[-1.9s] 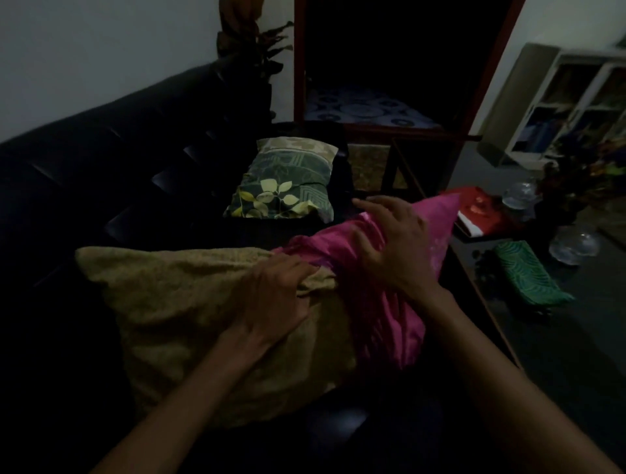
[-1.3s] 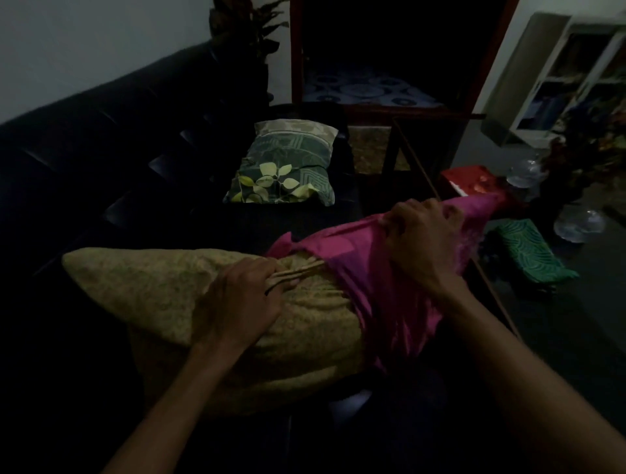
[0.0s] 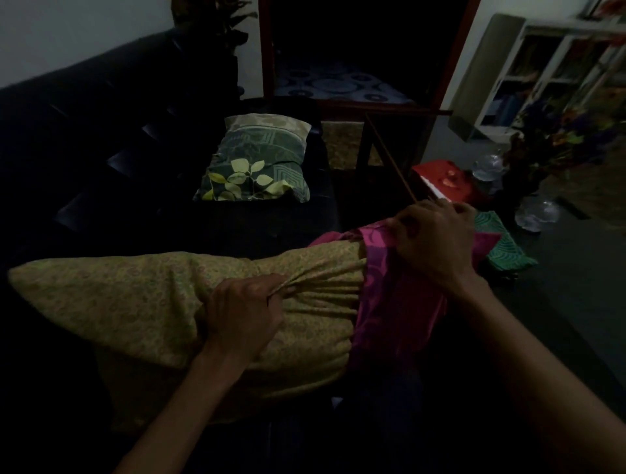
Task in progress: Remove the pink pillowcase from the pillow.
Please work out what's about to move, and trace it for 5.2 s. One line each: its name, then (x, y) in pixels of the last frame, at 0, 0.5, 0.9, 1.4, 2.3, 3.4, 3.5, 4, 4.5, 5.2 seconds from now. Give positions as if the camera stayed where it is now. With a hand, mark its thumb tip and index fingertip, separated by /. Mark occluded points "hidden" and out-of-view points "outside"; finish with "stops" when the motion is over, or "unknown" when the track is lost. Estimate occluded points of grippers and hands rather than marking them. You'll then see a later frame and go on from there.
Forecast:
pink pillowcase: (399, 291) (394, 288) (391, 280) (391, 290) (405, 297) (419, 305) (418, 308) (412, 300) (385, 278) (362, 306)
yellow floral pillow: (220, 327) (229, 319) (226, 321) (227, 323) (236, 327) (239, 318) (239, 319) (239, 315) (253, 289) (226, 291)
left hand: (285, 284)/(289, 281) (354, 258)/(347, 242) (303, 264)/(318, 248) (305, 269)/(321, 249) (314, 266)/(329, 264) (331, 263)/(335, 261) (333, 264)/(336, 262) (325, 250)/(327, 249) (287, 342)/(255, 283) (252, 270)/(277, 233)
right hand: (393, 221)/(397, 224) (429, 239)/(423, 229) (502, 229)/(497, 222) (447, 232)/(445, 234) (451, 236)/(451, 245) (432, 236)/(431, 236) (416, 242)/(415, 236) (434, 265)/(432, 262) (332, 325)/(365, 272) (362, 273)/(357, 239)

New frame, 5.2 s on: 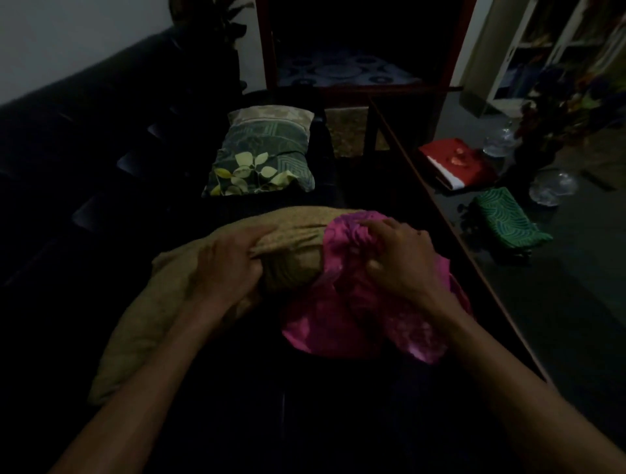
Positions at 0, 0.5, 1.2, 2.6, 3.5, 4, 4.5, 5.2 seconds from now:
pink pillowcase: (364, 288) (381, 305) (389, 294) (416, 303) (450, 324) (493, 362) (479, 304) (359, 218)
yellow floral pillow: (230, 279) (193, 335) (199, 323) (252, 346) (272, 347) (335, 367) (275, 368) (224, 356)
left hand: (254, 258)/(276, 221) (296, 266)/(307, 238) (308, 251)/(314, 237) (360, 274)/(360, 264) (369, 281)/(370, 273) (350, 260)/(350, 257) (247, 265)/(241, 274) (213, 273)/(195, 261)
right hand: (362, 256)/(357, 223) (363, 231)/(362, 225) (392, 241)/(389, 238) (503, 264)/(495, 243) (479, 258)/(476, 251) (495, 297)/(483, 301) (448, 245)/(440, 247) (361, 154)/(353, 159)

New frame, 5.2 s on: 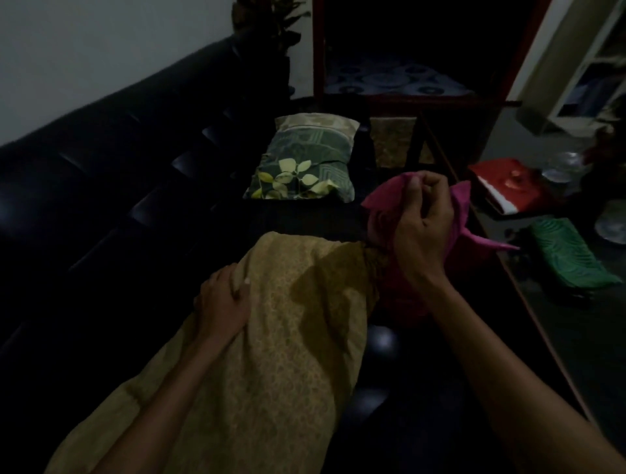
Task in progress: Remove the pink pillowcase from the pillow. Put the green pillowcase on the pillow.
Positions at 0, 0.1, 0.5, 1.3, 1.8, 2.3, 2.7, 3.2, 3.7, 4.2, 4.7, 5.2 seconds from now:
pink pillowcase: (406, 244) (420, 230) (534, 279) outside outside outside outside outside outside outside outside outside
yellow floral pillow: (254, 366) (258, 361) (291, 299) stops
left hand: (250, 280)/(234, 265) (314, 275)/(277, 230) (394, 260)/(402, 251) (487, 301)/(466, 253) (483, 306)/(508, 278) outside/(608, 306) outside outside outside outside (594, 288)/(605, 262) (515, 268)/(514, 240)
right hand: (416, 178)/(407, 182) (412, 163)/(402, 167) (544, 188)/(539, 179) (546, 264)/(540, 236) (549, 330)/(528, 317) (594, 352)/(582, 337) outside outside outside outside outside (590, 285)/(618, 271)

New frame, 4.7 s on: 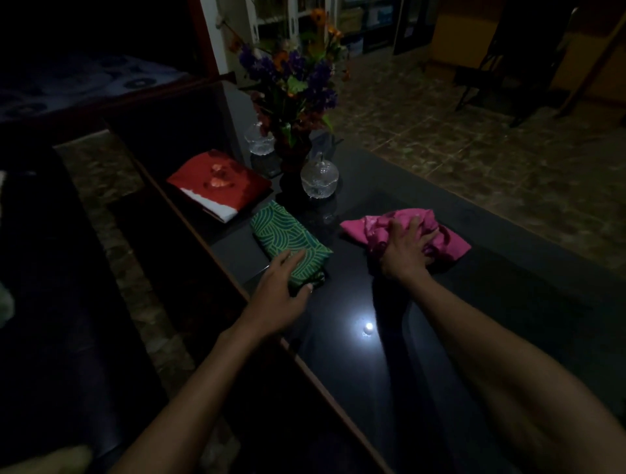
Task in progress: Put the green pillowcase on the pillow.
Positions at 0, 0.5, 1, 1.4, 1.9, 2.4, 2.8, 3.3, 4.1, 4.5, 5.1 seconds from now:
green wave-patterned pillowcase: (289, 241) (289, 241) (271, 250) (90, 377) outside outside outside outside outside outside outside
left hand: (308, 287)/(303, 251) (202, 350)/(194, 299) (179, 371)/(170, 330) (89, 335)/(120, 327) outside unknown
right hand: (379, 259)/(391, 223) (305, 284)/(319, 251) (291, 273)/(299, 263) (179, 432)/(127, 415) outside (149, 444)/(151, 412) outside unknown

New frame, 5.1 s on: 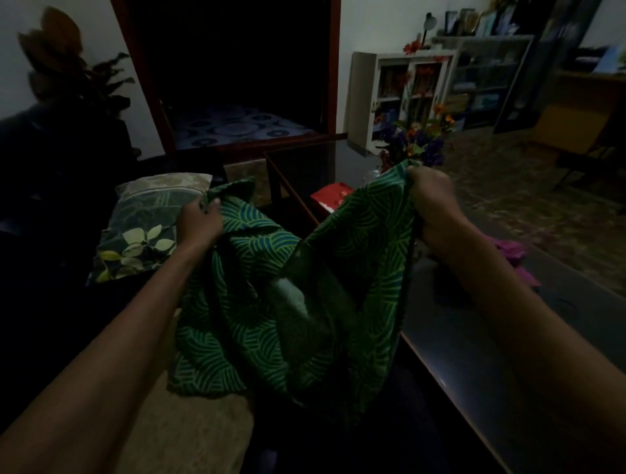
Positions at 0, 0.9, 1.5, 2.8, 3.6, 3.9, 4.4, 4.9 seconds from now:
green wave-patterned pillowcase: (298, 298) (288, 275) (275, 248) (362, 294) (300, 285) (302, 292) (300, 315) (283, 327)
left hand: (216, 198)/(214, 210) (255, 127)/(264, 125) (241, 142)/(237, 139) (283, 230)/(293, 238) (299, 221)/(295, 222) (276, 266)/(273, 241) (274, 257)/(281, 241) (281, 269)/(277, 242)
right hand: (406, 170)/(389, 179) (392, 267)/(411, 266) (313, 229)/(305, 238) (429, 247)/(432, 254) (307, 262)/(306, 226) (340, 220)/(324, 206) (297, 266)/(316, 261) (266, 311)/(287, 279)

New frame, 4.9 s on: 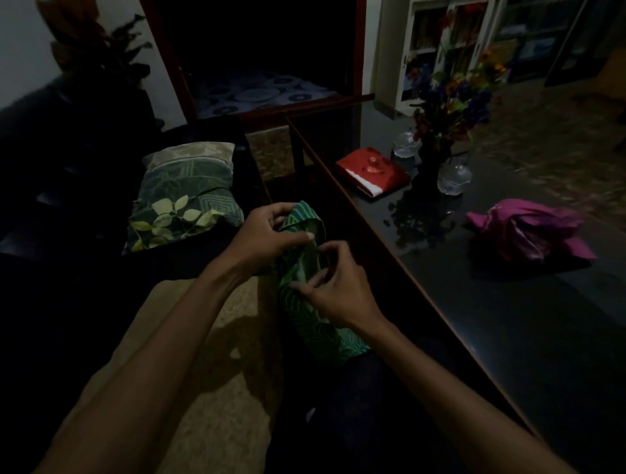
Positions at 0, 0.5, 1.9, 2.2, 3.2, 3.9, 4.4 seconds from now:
green wave-patterned pillowcase: (313, 298) (323, 279) (345, 239) (322, 241) (252, 198) (234, 245) (234, 242)
left hand: (311, 238)/(306, 210) (294, 231)/(295, 196) (254, 255)/(255, 251) (211, 208)/(208, 220) (116, 165)/(119, 157) (145, 251)/(148, 251) (262, 265)/(254, 262)
right hand: (296, 282)/(317, 249) (312, 222)/(310, 190) (393, 166)/(387, 152) (382, 194)/(371, 178) (324, 152)/(314, 137) (293, 261)/(300, 257) (287, 272)/(291, 263)

